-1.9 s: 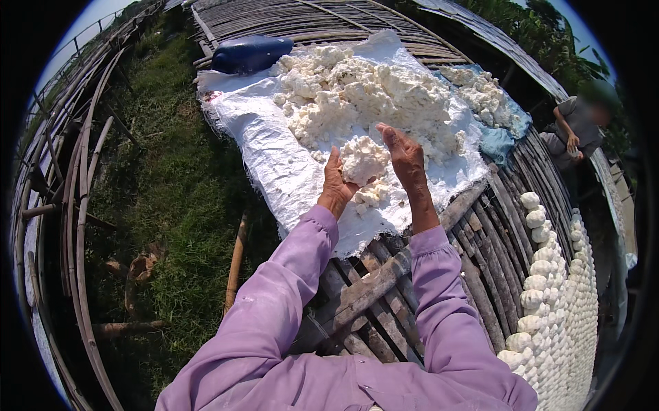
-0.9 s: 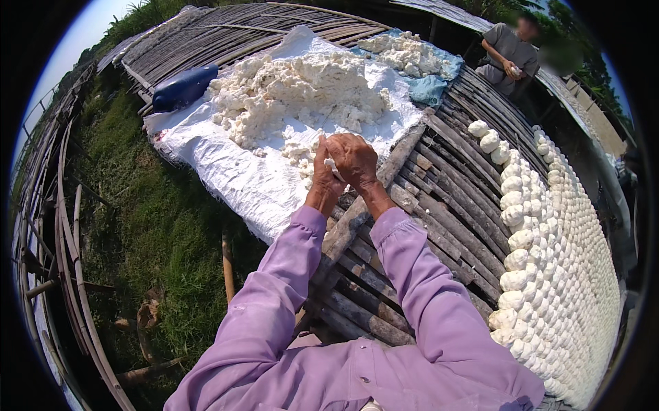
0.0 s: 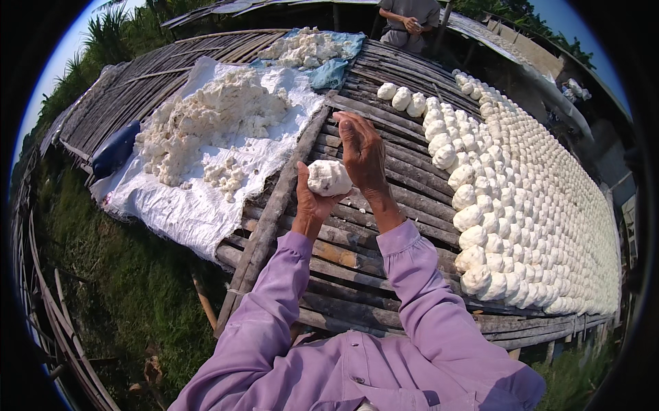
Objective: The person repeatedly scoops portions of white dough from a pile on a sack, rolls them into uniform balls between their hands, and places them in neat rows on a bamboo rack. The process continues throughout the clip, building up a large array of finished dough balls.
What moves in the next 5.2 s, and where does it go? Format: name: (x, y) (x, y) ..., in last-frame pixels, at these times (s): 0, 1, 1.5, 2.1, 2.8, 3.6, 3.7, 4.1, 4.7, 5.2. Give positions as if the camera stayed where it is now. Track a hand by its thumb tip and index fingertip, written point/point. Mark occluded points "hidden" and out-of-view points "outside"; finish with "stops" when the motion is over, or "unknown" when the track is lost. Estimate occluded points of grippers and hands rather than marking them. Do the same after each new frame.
white dough ball: (328, 178) (336, 164) (319, 146) (337, 110) (376, 84) (371, 87) stops
left hand: (294, 160)/(329, 159) (305, 150)/(333, 147) (291, 131)/(317, 131) (314, 106)/(321, 111) (315, 162)/(314, 143) (304, 166)/(295, 148) (287, 184)/(273, 162) (261, 219)/(255, 196) (247, 212)/(251, 197) (246, 211)/(250, 198)
right hand: (333, 137)/(330, 132) (350, 128)/(344, 125) (325, 111)/(326, 107) (340, 95)/(339, 93) (370, 80)/(377, 70) (252, 135)/(255, 136) (246, 136)/(251, 132) (248, 118)/(256, 105) (255, 142)/(261, 128) (252, 141)/(256, 134)

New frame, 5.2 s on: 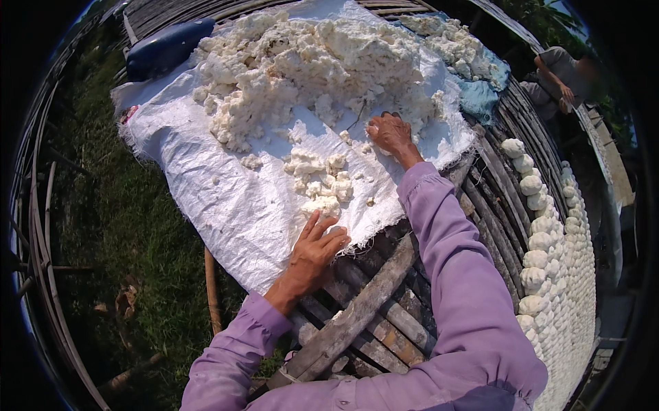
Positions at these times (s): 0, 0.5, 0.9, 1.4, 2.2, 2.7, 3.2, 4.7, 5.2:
white dough ball: (384, 138) (420, 146) (379, 135) (382, 142) (323, 138) (304, 166) (317, 197) (488, 292) (507, 251)
left hand: (332, 251)/(347, 239) (332, 250)/(347, 240) (332, 252)/(348, 240) (334, 252)/(349, 241) (283, 125)/(321, 123) (268, 144)/(306, 139) (273, 172)/(326, 159) (464, 276)/(481, 259) (469, 221)/(481, 216)
right hand: (368, 132)/(375, 123) (406, 128)/(411, 123) (373, 115)/(380, 105) (364, 131)/(371, 125) (356, 100)/(341, 100) (322, 132)/(314, 129) (342, 170)/(336, 147) (525, 304)/(512, 283) (528, 249)/(515, 231)

